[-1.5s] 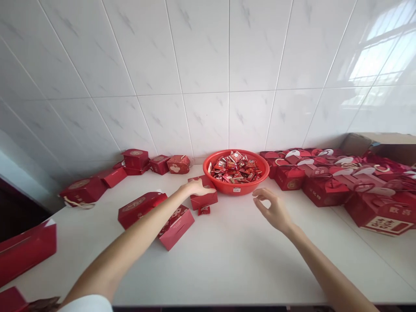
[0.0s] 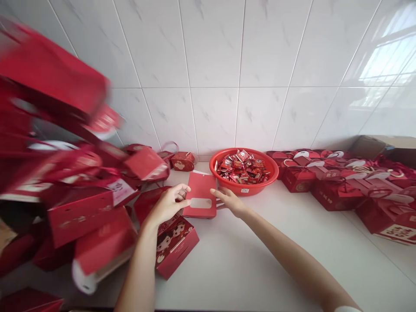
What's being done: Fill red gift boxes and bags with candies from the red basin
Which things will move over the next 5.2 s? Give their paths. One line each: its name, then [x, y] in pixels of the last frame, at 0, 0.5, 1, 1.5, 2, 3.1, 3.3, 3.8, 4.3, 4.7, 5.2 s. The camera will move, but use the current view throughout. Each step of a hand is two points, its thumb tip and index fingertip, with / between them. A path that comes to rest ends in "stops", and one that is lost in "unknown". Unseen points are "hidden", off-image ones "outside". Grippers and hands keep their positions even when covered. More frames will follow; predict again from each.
plain red gift bag with window: [200, 195] [204, 207] [239, 203] [236, 210] [244, 214] [242, 221] stops
left hand: [192, 201]/[190, 194] [190, 203]/[192, 194] [192, 304]/[212, 261] [213, 220]/[211, 208] [240, 200]/[237, 200] [230, 178]/[232, 180] [234, 175]/[234, 176] [243, 178]/[247, 172] [246, 170]/[249, 159] [246, 162]/[245, 152] [248, 160]/[247, 160]
right hand: [210, 190]/[213, 188] [214, 204]/[214, 196] [245, 209]/[250, 198] [245, 218]/[249, 203] [262, 194]/[259, 205] [234, 183]/[234, 180] [241, 173]/[243, 172] [256, 159]/[259, 161] [264, 159]/[268, 156] [262, 157]/[265, 154] [254, 160]/[256, 157]

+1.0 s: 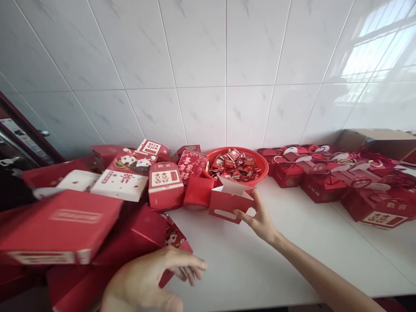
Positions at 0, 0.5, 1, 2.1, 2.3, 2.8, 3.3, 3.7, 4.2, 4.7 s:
plain red gift bag with window: [230, 202] [227, 209] [233, 213] [233, 220] stops
left hand: [181, 311]/[202, 263] [204, 221]/[203, 209] [228, 200]/[226, 200] [219, 178]/[222, 180] [223, 175]/[224, 175] [234, 177]/[238, 171] [237, 169]/[239, 158] [236, 161]/[235, 151] [238, 159]/[238, 159] [227, 187]/[232, 183]
right hand: [235, 209]/[241, 196] [236, 217]/[239, 202] [250, 192]/[249, 203] [226, 182]/[225, 180] [232, 172]/[233, 171] [245, 158]/[248, 159] [253, 157]/[257, 154] [251, 155]/[255, 152] [243, 159]/[245, 156] [246, 162]/[249, 157]

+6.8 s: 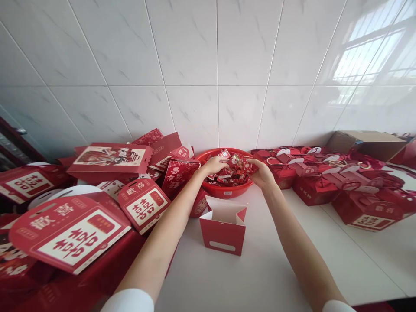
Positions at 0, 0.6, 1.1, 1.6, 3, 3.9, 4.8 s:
plain red gift bag with window: [223, 229] [223, 229] [223, 229] [223, 229] [233, 206] [234, 195] [266, 209]
handful of red candy packets: [250, 168] [256, 160] [250, 183] [261, 175] hidden hidden hidden
handful of red and white wrapped candies: [224, 165] [220, 165] [209, 204] [220, 198] hidden hidden hidden
left hand: [228, 166]/[231, 163] [230, 157]/[232, 158] [219, 198]/[223, 195] [230, 196]/[232, 193] [229, 193]/[234, 182] [222, 178]/[219, 162] [237, 200]/[241, 193]
right hand: [246, 161]/[247, 158] [249, 153]/[251, 152] [238, 185]/[232, 180] [248, 173]/[244, 174] [225, 182]/[231, 184] [243, 181]/[233, 160] [277, 185]/[275, 186]

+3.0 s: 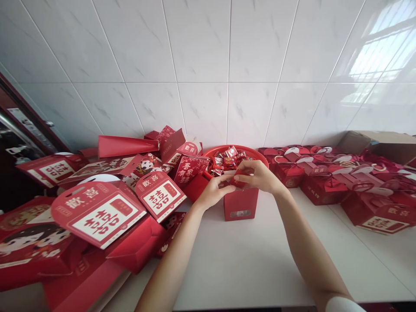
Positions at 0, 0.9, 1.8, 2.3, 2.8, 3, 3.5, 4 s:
plain red gift bag with window: [240, 199] [242, 188] [273, 203] hidden hidden hidden hidden hidden
red floral gift bag with gold characters: [191, 170] [191, 170] [191, 170] [191, 170] [191, 170] [191, 170] [196, 152] [244, 191]
left hand: [237, 187]/[242, 177] [231, 172]/[228, 156] [245, 193]/[250, 187] [176, 198]/[182, 192] [176, 192]/[180, 185] [196, 198]/[202, 195] [214, 208]/[218, 194] [218, 191]/[217, 184]
right hand: [234, 176]/[240, 178] [251, 175]/[241, 155] [285, 179]/[283, 182] unknown

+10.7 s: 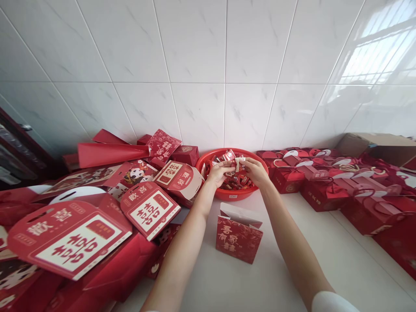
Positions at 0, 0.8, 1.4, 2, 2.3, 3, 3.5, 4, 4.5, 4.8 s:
red floral gift bag with gold characters: [239, 237] [239, 237] [239, 237] [239, 237] [239, 237] [240, 229] [241, 208] stops
bunch of assorted wrapped candies: hidden hidden hidden [226, 173] [222, 174] [232, 184] [237, 185] hidden hidden hidden
few red wrapped candies: hidden hidden [244, 164] [251, 164] [252, 198] hidden hidden hidden hidden hidden
right hand: [238, 161]/[239, 161] [240, 178]/[237, 175] [239, 165]/[243, 168] [247, 160]/[252, 165] [247, 194]/[246, 189] [245, 198]/[246, 201] [245, 188]/[246, 187] [247, 184]/[246, 184] stops

